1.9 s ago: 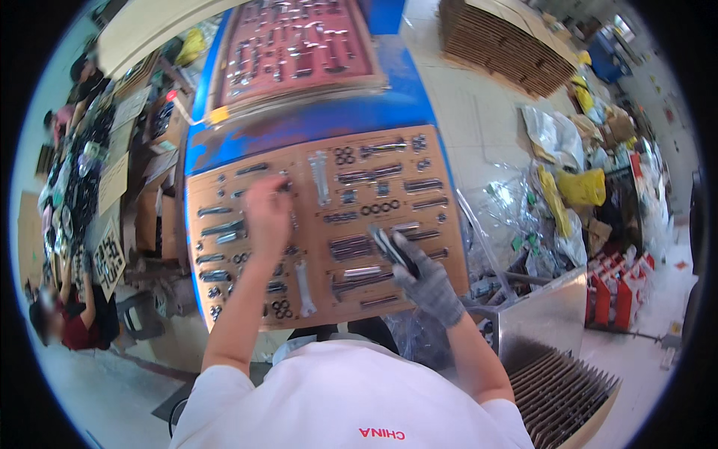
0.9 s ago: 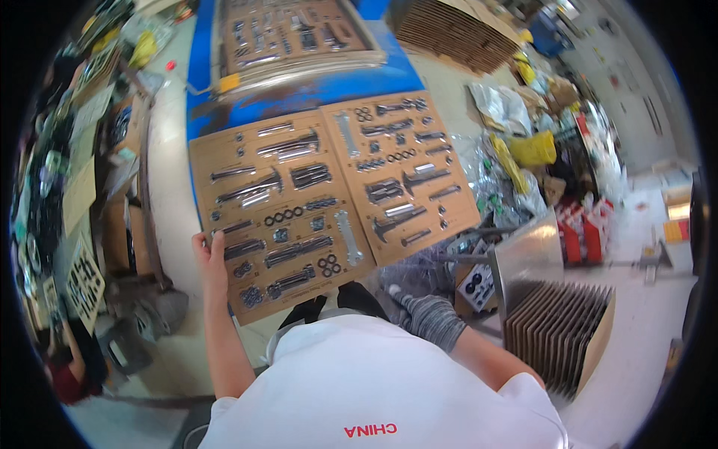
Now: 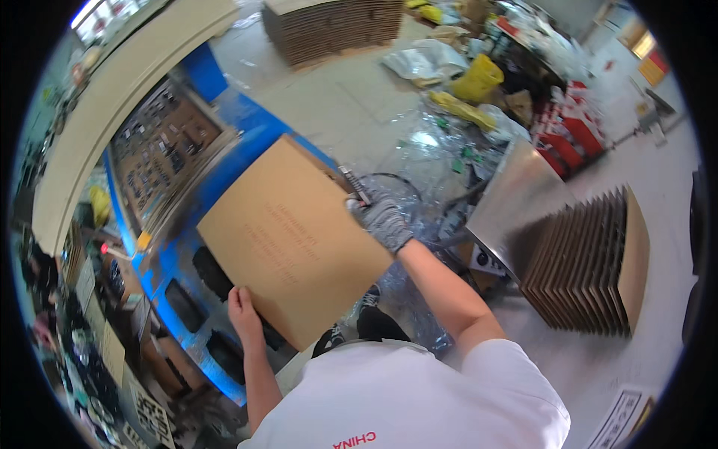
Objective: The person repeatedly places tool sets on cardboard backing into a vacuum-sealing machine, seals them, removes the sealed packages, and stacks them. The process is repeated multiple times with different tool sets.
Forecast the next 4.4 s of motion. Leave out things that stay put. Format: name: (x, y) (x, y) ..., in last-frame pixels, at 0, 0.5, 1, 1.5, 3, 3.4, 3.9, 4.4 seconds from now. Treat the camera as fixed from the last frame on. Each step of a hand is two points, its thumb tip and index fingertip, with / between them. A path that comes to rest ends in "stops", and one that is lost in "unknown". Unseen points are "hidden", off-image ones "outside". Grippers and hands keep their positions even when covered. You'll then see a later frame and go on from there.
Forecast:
sealed cardboard tool set pair: (294, 239) (305, 230) (550, 229) (631, 262) (641, 262) stops
utility knife: (355, 185) (363, 170) (635, 249) (651, 297) (220, 307) (221, 287) hidden hidden
film clamp frame with red-knob lever: (144, 240) (144, 240) (144, 240) (144, 240) (144, 240) (144, 240) (189, 206) (143, 240)
left hand: (240, 292)/(243, 288) (247, 276)/(249, 269) (527, 220)/(522, 191) (631, 241)/(627, 219) unknown
right hand: (346, 202)/(351, 201) (357, 194)/(363, 189) (615, 260)/(610, 264) (647, 297)/(650, 295) (215, 320)/(222, 321) (212, 298)/(218, 294) (213, 211)/(224, 203) (210, 204)/(219, 202)

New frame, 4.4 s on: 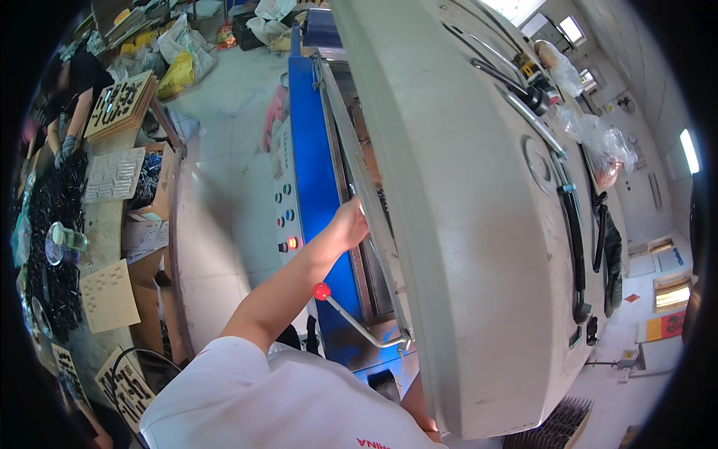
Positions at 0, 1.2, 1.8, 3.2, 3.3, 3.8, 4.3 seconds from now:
sealed cardboard tool set pair: hidden (437, 341) (441, 379) stops
utility knife: hidden (452, 391) outside (516, 308) (527, 320) (429, 324) hidden
film clamp frame with red-knob lever: (402, 331) hidden (396, 303) (396, 303) (396, 303) (394, 317) (370, 332)
left hand: (365, 192)/(380, 197) (365, 282)/(374, 283) (398, 398)/(394, 404) (358, 337)/(355, 337) (321, 295)/(327, 295) (326, 266)/(319, 262) (335, 258)/(324, 269)
right hand: (447, 315)/(445, 311) (438, 383)/(437, 382) outside (505, 313)/(510, 306) (516, 314)/(521, 308) (445, 285)/(451, 282) (413, 326)/(415, 308)

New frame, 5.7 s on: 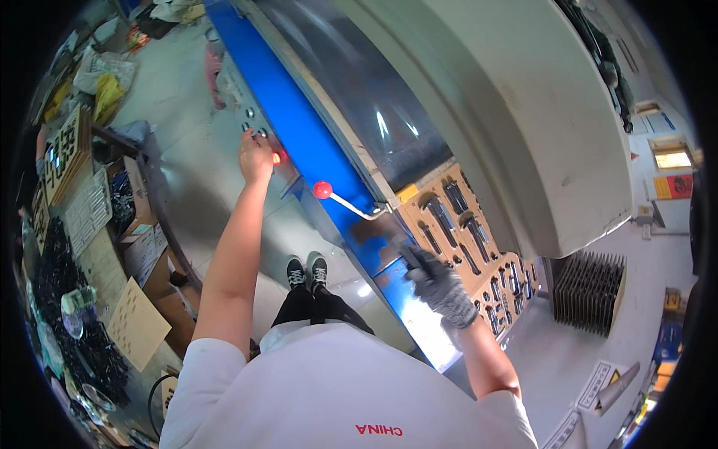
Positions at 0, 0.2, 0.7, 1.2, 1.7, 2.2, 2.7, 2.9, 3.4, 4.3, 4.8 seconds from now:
cardboard card with tools: hidden hidden (65, 153) (65, 153) (66, 155) (63, 155) (59, 145) (62, 131) (103, 70) (280, 29) (289, 31)
utility knife: (413, 258) (459, 244) hidden hidden hidden hidden hidden hidden hidden hidden hidden
left hand: (262, 138)/(252, 133) (253, 152)/(246, 148) (174, 190)/(179, 187) (90, 198)/(93, 193) (85, 173)/(90, 174) (83, 173)/(86, 171) (72, 180)/(76, 179) (67, 176)/(72, 176) (90, 117)/(95, 120) (254, 16)/(257, 21) (272, 9)/(275, 13)
right hand: (416, 270)/(414, 252) (454, 251)/(463, 236) (246, 188)/(244, 182) (106, 117)/(106, 117) (72, 126)/(74, 123) (68, 136)/(70, 138) (75, 113)/(78, 116) (90, 91)/(93, 93) (177, 34)/(179, 38) (390, 71)/(392, 78) (397, 74)/(399, 82)

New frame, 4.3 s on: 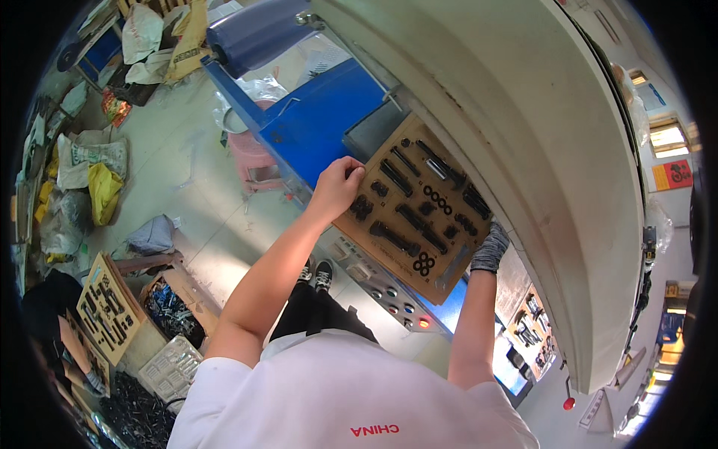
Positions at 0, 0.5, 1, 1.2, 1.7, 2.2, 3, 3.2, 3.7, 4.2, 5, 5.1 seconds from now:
cardboard card with tools: (417, 208) (424, 207) (456, 240) (478, 274) (493, 294) (486, 288) (487, 284) (487, 284) (487, 284) (494, 267) (490, 262) (489, 262)
cardboard card with tools: hidden hidden (374, 164) (374, 164) (374, 164) (377, 173) (414, 185) (414, 185) (414, 185) (422, 180) (426, 176) (424, 174)
left hand: (361, 168)/(359, 169) (380, 155)/(379, 154) (414, 187)/(412, 183) (446, 232)/(440, 224) (463, 274)/(459, 261) (430, 276)/(427, 282) (409, 281)/(408, 282) (382, 277)/(386, 278) (358, 273)/(363, 273) (350, 192)/(336, 166) (374, 163)/(362, 138) (376, 163)/(364, 137)
right hand: (493, 213)/(489, 212) (496, 212)/(492, 212) (512, 235)/(509, 233) (530, 262)/(526, 259) (527, 274)/(524, 271) (521, 265)/(519, 261) (471, 190)/(476, 181) (472, 196)/(476, 187) (452, 214)/(457, 206) (504, 317)/(508, 312) (497, 312)/(503, 306) (498, 310)/(504, 304)

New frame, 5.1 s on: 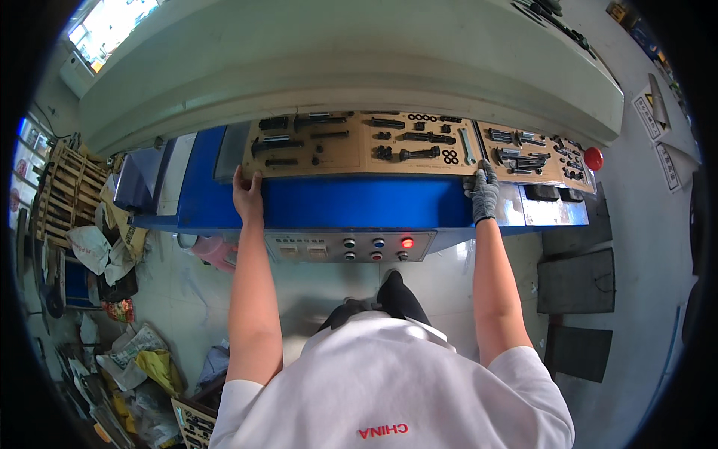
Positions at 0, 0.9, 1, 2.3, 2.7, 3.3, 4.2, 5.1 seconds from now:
sealed cardboard tool set pair: (538, 157) (538, 157) (538, 157) (533, 146) (540, 149) (544, 146) (529, 144) (529, 144)
cardboard card with tools: (418, 143) (409, 125) stops
cardboard card with tools: (303, 143) (331, 109) stops
utility knife: (484, 155) (486, 162) hidden hidden hidden (586, 196) (573, 126) (578, 135)
left hand: (257, 172)/(239, 166) (376, 261)/(369, 262) (373, 261)/(366, 263) (487, 208)/(474, 210) (578, 238)/(575, 236) (587, 232)/(584, 226) (621, 187)/(623, 186) (615, 186)/(618, 194)
right hand: (479, 170)/(481, 160) (480, 174)/(484, 164) (493, 202)/(497, 185) (583, 155)/(580, 155) (544, 87)/(540, 84) (589, 189)/(583, 193) (577, 123)/(570, 121) (580, 128)/(574, 128)

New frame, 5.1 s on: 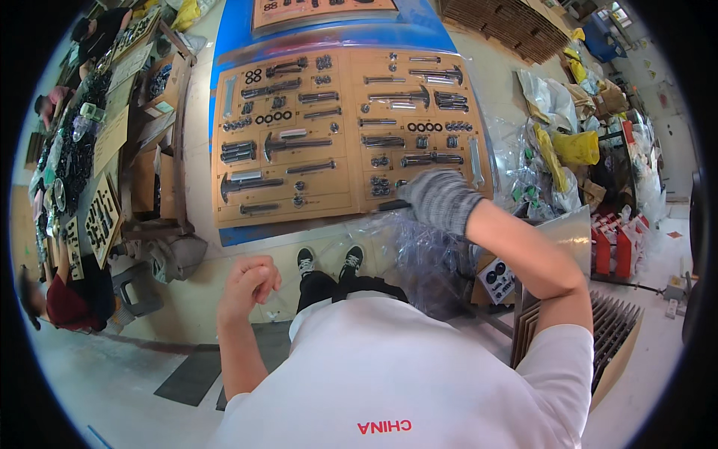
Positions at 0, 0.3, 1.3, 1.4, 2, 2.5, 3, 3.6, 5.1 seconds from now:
sealed cardboard tool set pair: (350, 132) (350, 132) (350, 132) (350, 132) (350, 132) (350, 132) (350, 132) (350, 132) (366, 145)
utility knife: (393, 205) (391, 207) (249, 90) (243, 88) (374, 57) (481, 62) (475, 65) (522, 191) (389, 162)
clear plastic film strip: hidden hidden (292, 65) (292, 65) (306, 58) (350, 57) (455, 55) (509, 65) hidden
left hand: (263, 267)/(258, 288) (256, 269)/(259, 290) (214, 95)/(219, 103) (225, 86)/(228, 95) (222, 77)/(222, 80) (214, 64)/(210, 65) (462, 48)/(451, 48) (513, 30)/(516, 24) (225, 161)/(228, 164)
right hand: (411, 211)/(408, 199) (423, 206)/(423, 196) (263, 94)/(268, 85) (255, 93)/(261, 87) (376, 64)/(378, 54) (486, 68)/(488, 64) (476, 71)/(475, 65) (518, 189)/(513, 183) (391, 173)/(387, 153)

